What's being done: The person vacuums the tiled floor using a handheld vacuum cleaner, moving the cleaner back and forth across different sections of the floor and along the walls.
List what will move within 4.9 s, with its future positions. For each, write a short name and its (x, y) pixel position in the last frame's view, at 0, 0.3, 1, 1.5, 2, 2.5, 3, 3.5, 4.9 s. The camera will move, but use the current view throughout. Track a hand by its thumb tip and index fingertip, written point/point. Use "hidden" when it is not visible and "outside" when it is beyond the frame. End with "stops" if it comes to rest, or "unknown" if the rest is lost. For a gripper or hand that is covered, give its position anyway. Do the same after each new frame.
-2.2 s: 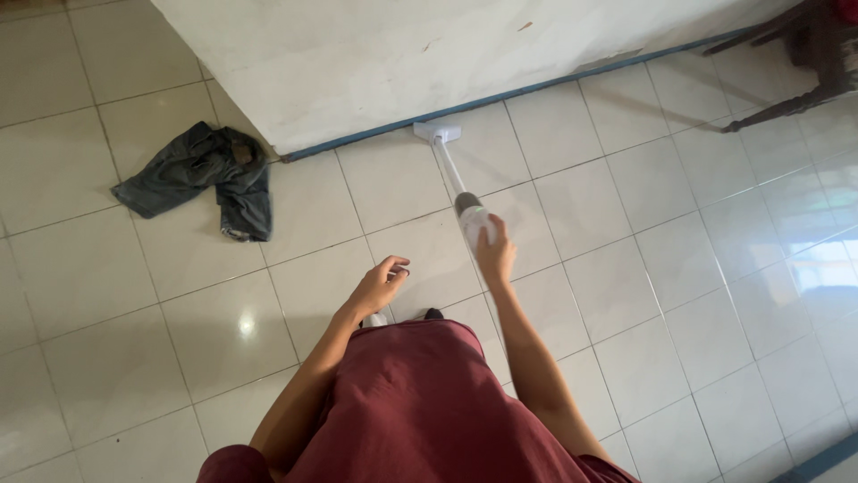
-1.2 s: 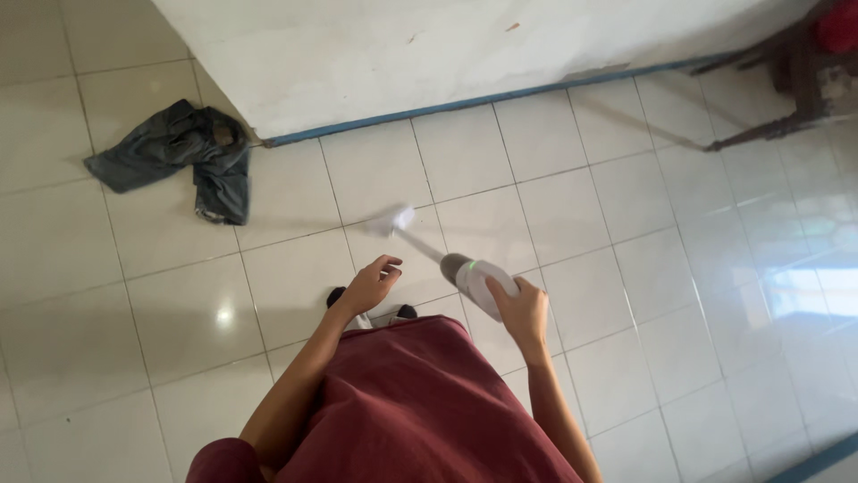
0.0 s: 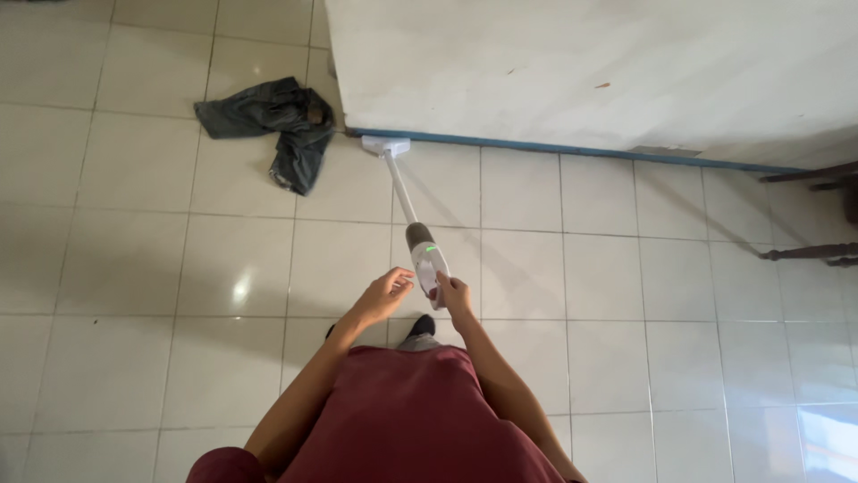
white stick vacuum cleaner: (418, 235) (421, 260) (398, 255) (415, 239) (411, 245) (369, 260) (382, 256) (402, 247) (402, 295)
left hand: (410, 284)/(412, 276) (367, 286)/(369, 277) (324, 294)/(326, 285) (364, 291)/(368, 285) (377, 269)/(381, 262) (305, 215)/(317, 212) (307, 218)/(318, 216) (326, 238)/(335, 236) (336, 234)/(346, 236)
right hand: (441, 272)/(437, 284) (453, 276)/(448, 287) (425, 277)/(431, 293) (449, 263)/(443, 291) (430, 275)/(423, 290) (393, 295)/(369, 302) (402, 290)/(375, 301) (401, 281)/(380, 285) (380, 324)/(359, 320)

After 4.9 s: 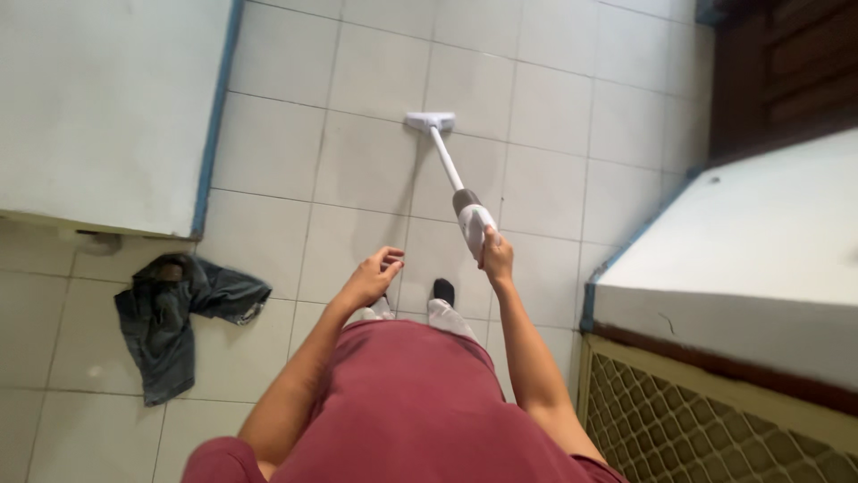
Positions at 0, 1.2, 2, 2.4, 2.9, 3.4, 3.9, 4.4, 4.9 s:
white stick vacuum cleaner: (465, 201) (465, 269) (507, 255) (536, 234) (564, 216) (585, 250) (612, 210) (618, 211) (622, 217)
left hand: (399, 264)/(400, 254) (387, 261)/(391, 252) (441, 269)/(444, 261) (432, 266)/(435, 258) (465, 253)/(469, 245) (488, 227)/(489, 222) (517, 220)/(518, 216) (531, 204)/(531, 200) (535, 190)/(537, 187)
right hand: (492, 227)/(484, 248) (498, 295)/(478, 307) (533, 285)/(511, 301) (573, 256)/(552, 270) (588, 236)/(567, 251) (615, 284)/(594, 292) (630, 239)/(610, 253) (627, 242)/(603, 252) (653, 241)/(625, 250)

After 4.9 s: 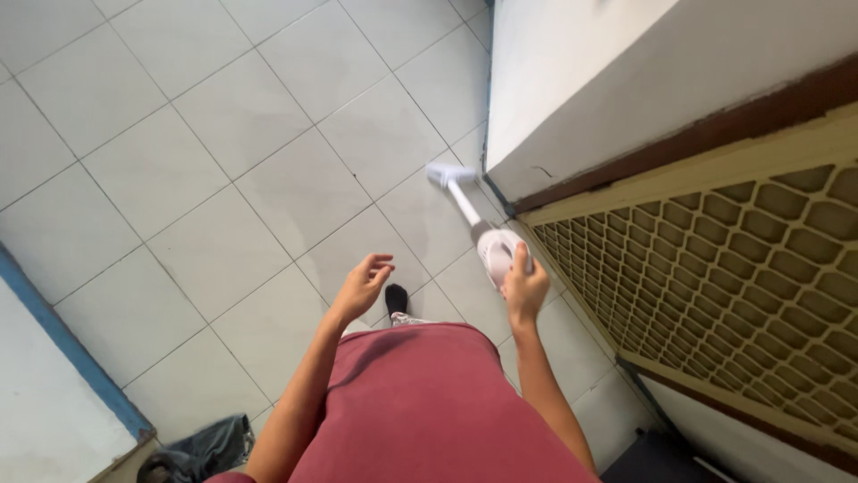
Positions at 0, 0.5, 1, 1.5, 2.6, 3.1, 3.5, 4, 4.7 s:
white stick vacuum cleaner: (481, 232) (496, 218) (507, 247) (523, 350) (475, 367) (486, 353) (503, 411) (496, 339) (504, 377)
left hand: (386, 269)/(390, 257) (392, 273)/(395, 262) (425, 288)/(429, 275) (437, 334)/(444, 320) (415, 428)/(421, 413) (423, 434)/(429, 417) (415, 434)/(420, 415) (420, 448)/(422, 430) (460, 477)/(460, 456)
right hand: (520, 242)/(507, 258) (529, 239)/(516, 263) (530, 279)/(517, 295) (563, 375)/(545, 391) (458, 400)/(451, 397) (485, 397)/(489, 393) (527, 459)/(533, 447) (496, 382)/(519, 367) (522, 409)/(535, 389)

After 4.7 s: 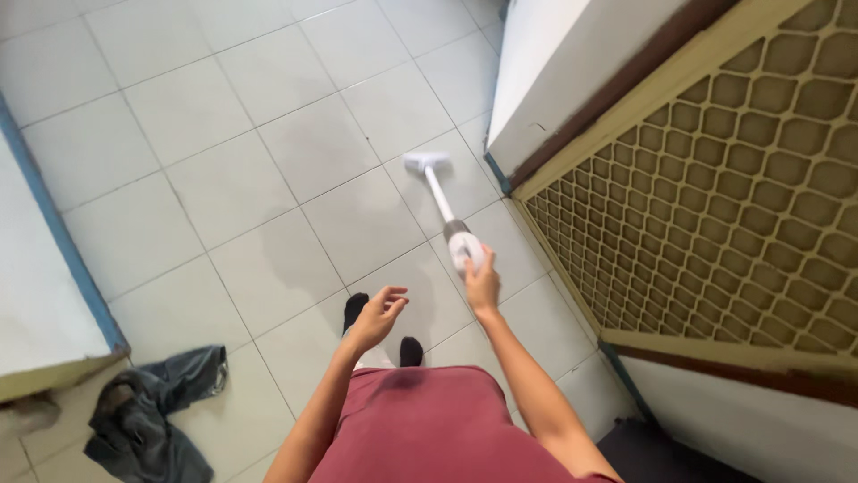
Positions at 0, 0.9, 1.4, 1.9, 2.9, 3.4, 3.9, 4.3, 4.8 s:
white stick vacuum cleaner: (454, 229) (427, 275) (425, 326) (396, 353) (374, 356) (352, 330) (319, 306) (335, 350) (300, 319)
left hand: (401, 303)/(404, 291) (383, 369)/(385, 357) (358, 374)/(359, 361) (336, 373)/(338, 360) (311, 381)/(315, 367) (302, 380)/(305, 365) (302, 379)/(305, 366) (288, 375)/(290, 361) (289, 368)/(292, 355)
right hand: (468, 260)/(482, 246) (454, 311)/(458, 285) (469, 350)/(465, 321) (440, 381)/(433, 348) (415, 385)/(409, 354) (391, 354)/(382, 324) (359, 344)/(352, 313) (391, 354)/(374, 326) (352, 340)/(332, 311)

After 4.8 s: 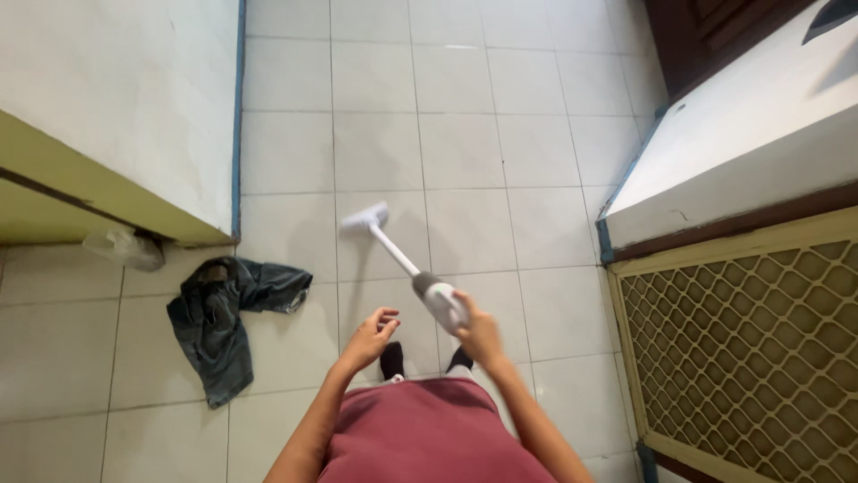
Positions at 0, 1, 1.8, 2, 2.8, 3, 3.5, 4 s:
white stick vacuum cleaner: (425, 283) (465, 356) (498, 397) (449, 382) (429, 379) (450, 426) (438, 377) (455, 439)
left hand: (394, 323)/(396, 314) (416, 360)/(415, 350) (446, 396)/(443, 383) (445, 405)/(441, 391) (405, 434)/(404, 419) (390, 438)/(390, 422) (382, 448)/(384, 430) (390, 453)/(393, 438)
right hand: (461, 321)/(456, 287) (501, 375)/(488, 351) (551, 415)/(531, 392) (495, 413)/(480, 387) (458, 403)/(459, 384) (478, 438)/(482, 417) (467, 405)/(468, 384) (486, 468)/(493, 448)

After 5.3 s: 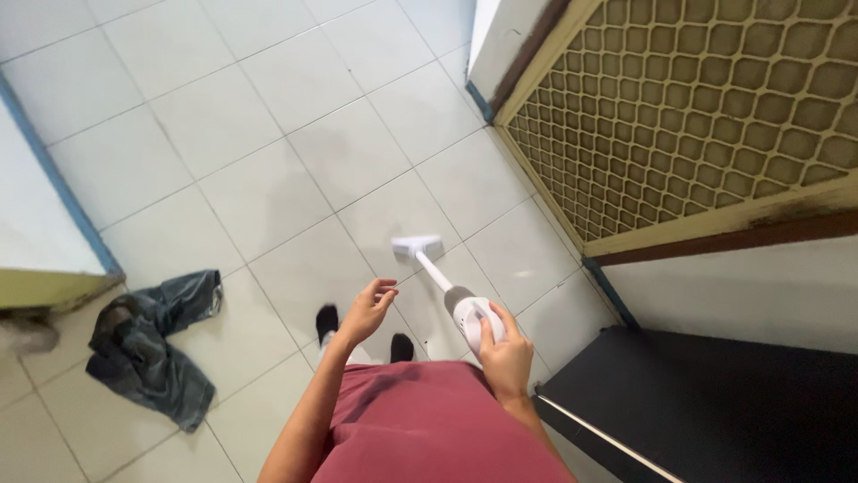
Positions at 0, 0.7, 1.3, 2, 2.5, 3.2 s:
white stick vacuum cleaner: (457, 298) (460, 186) (471, 112) (461, 123) (459, 106) (455, 150)
left hand: (391, 294)/(393, 283) (399, 152)/(404, 147) (402, 98)/(409, 99) (394, 76)/(402, 77) (390, 83)/(396, 84) (420, 114)/(422, 109)
right hand: (486, 319)/(491, 304) (480, 203)/(488, 196) (476, 136)/(487, 132) (449, 147)/(467, 137) (442, 127)/(472, 125) (478, 148)/(470, 154)

